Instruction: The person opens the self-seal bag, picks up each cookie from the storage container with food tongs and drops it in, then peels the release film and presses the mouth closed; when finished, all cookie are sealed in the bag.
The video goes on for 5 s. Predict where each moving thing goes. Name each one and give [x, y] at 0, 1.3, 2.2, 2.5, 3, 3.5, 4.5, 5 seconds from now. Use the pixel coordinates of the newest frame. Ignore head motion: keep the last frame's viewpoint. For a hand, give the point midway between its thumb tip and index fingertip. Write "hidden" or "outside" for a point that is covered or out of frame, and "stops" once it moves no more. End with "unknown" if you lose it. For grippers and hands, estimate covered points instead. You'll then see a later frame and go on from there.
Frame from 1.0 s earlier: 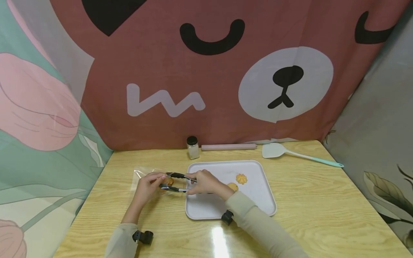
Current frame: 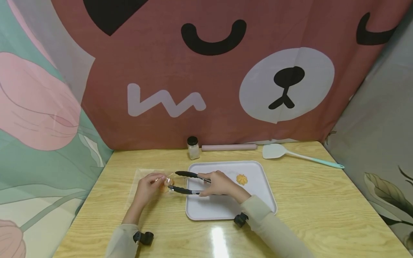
black-tipped metal food tongs: [198, 185] [247, 191] [255, 197] [256, 197] [256, 197] [253, 195] [214, 190] [202, 190]
golden cookie: [233, 188] [233, 188] [233, 188] [233, 188] [233, 188] [229, 187] [190, 185] [179, 187]
right hand: [200, 185] [248, 192] [258, 199] [260, 200] [260, 200] [256, 198] [216, 192] [204, 191]

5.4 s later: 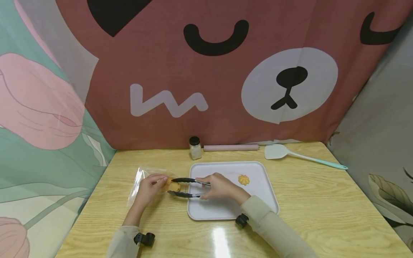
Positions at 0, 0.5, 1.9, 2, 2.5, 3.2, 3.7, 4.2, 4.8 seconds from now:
black-tipped metal food tongs: [196, 188] [193, 185] [192, 185] [195, 186] [217, 187] [251, 186] [264, 188] [267, 190] [267, 190]
golden cookie: [174, 187] [172, 183] [165, 191] stops
right hand: [199, 190] [196, 186] [194, 186] [198, 186] [219, 188] [253, 187] [266, 189] [270, 191] [269, 191]

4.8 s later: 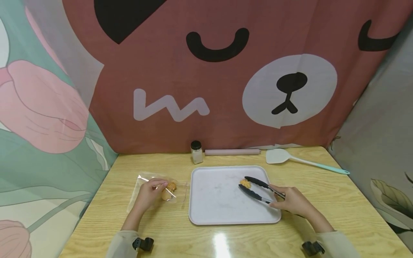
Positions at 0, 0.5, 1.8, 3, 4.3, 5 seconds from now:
black-tipped metal food tongs: [268, 194] [269, 194] [247, 194] [206, 195] [194, 187] [191, 188]
golden cookie: [246, 183] [245, 184] [222, 185] [184, 194] [170, 186] [168, 187]
right hand: [271, 195] [271, 196] [248, 195] [207, 196] [195, 188] [191, 189]

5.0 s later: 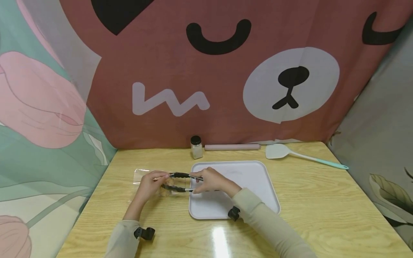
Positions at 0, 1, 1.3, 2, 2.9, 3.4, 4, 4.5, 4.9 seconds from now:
black-tipped metal food tongs: [191, 183] [202, 185] [212, 185] [248, 186] [282, 190] [298, 192] [301, 197] stops
right hand: [192, 184] [204, 185] [213, 186] [249, 188] [283, 188] [301, 189] [305, 185] [302, 187] [302, 189]

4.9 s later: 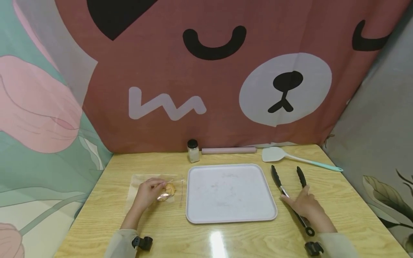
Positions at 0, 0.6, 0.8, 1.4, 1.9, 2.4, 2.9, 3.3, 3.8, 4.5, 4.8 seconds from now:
right hand: [298, 191] [290, 181] [272, 178] [205, 172] [186, 176] [182, 177] [182, 175] [182, 174] [183, 174] [181, 175] [179, 176]

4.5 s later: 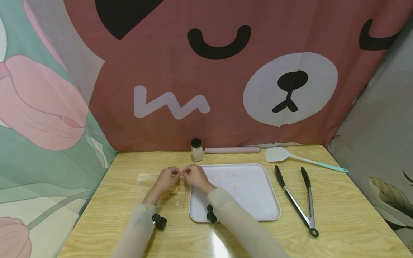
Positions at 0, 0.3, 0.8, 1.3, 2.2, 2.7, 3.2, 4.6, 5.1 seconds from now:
clear self-seal bag: [161, 189] [162, 189] [162, 189] [163, 189] [164, 189] [165, 190] [166, 191] [167, 195] [165, 196]
thin clear release film strip: hidden hidden hidden hidden [185, 183] [185, 182] [187, 191] [208, 212] [235, 215]
left hand: [182, 175] [183, 176] [183, 175] [183, 175] [177, 174] [175, 172] [174, 172] [171, 170] [167, 170]
right hand: [184, 174] [183, 175] [184, 173] [184, 174] [186, 174] [189, 180] [198, 191] [230, 225] [255, 207]

